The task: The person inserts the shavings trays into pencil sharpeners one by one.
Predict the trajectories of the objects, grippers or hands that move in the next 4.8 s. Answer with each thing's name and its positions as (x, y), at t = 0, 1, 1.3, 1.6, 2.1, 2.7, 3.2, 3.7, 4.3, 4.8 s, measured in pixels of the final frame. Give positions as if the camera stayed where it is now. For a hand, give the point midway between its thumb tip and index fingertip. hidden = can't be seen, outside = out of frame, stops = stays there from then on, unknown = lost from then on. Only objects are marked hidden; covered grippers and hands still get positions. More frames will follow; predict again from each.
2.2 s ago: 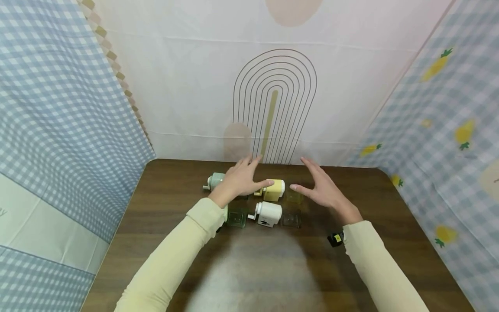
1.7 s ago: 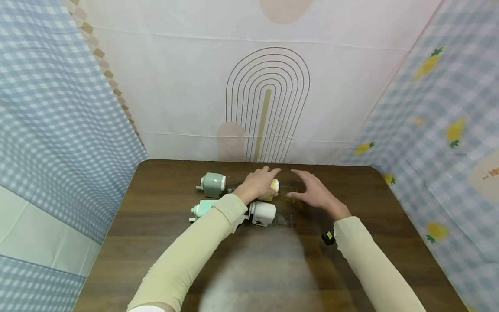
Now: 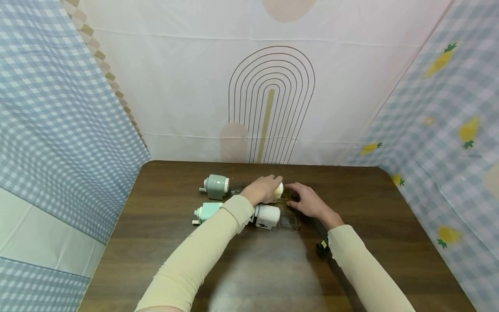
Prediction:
left hand: (282, 189) (281, 188) (282, 187) (282, 187) (281, 186) (285, 180) (284, 187) (284, 203) (282, 216) (275, 215)
right hand: (287, 193) (281, 188) (280, 188) (279, 189) (277, 189) (287, 180) (294, 184) (295, 199) (293, 216) (295, 220)

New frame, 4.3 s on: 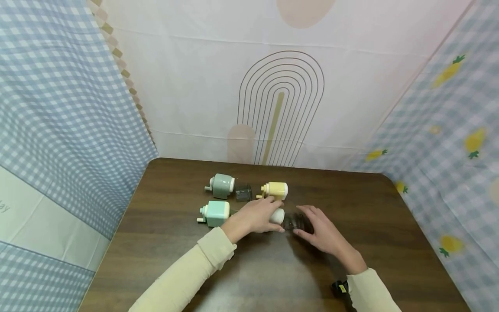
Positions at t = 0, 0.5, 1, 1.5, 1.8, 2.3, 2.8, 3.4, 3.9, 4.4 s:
right hand: (297, 218) (299, 222) (297, 223) (293, 224) (291, 223) (288, 222) (286, 220) (283, 219) stops

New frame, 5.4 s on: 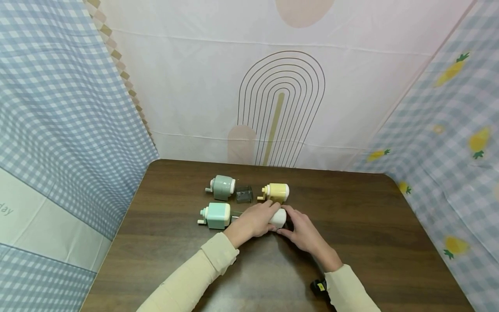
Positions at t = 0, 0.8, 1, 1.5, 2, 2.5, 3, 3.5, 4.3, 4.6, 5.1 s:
left hand: (280, 219) (282, 215) (282, 210) (264, 183) (247, 178) (241, 180) (241, 179) (239, 182) (234, 187) stops
right hand: (279, 218) (278, 214) (280, 210) (282, 189) (271, 184) (255, 185) (244, 186) (245, 190) (247, 194) (244, 194) (239, 191)

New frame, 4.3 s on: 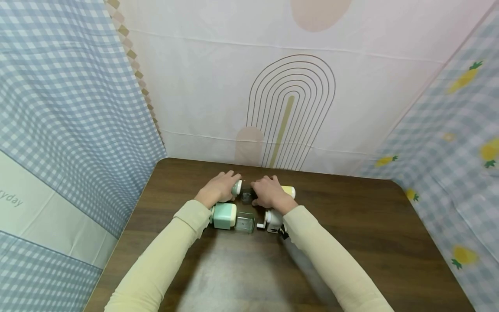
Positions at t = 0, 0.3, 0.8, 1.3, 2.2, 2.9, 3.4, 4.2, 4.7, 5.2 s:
right hand: (253, 195) (251, 195) (245, 192) (246, 191) (244, 187) (241, 185) (240, 184) (238, 184) stops

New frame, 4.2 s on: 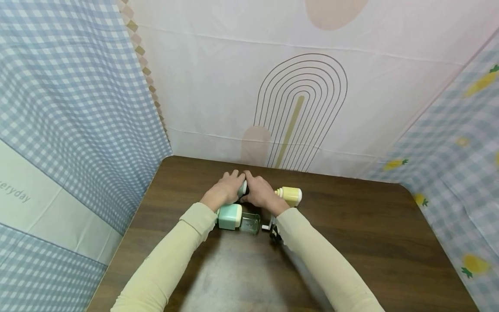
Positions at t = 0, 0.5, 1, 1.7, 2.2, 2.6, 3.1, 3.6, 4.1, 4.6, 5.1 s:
left hand: (245, 185) (245, 185) (243, 187) (252, 177) unknown
right hand: (243, 185) (242, 186) (242, 187) (260, 185) (276, 188) (279, 195) (274, 204) (260, 219) (257, 225) (255, 226) (252, 224)

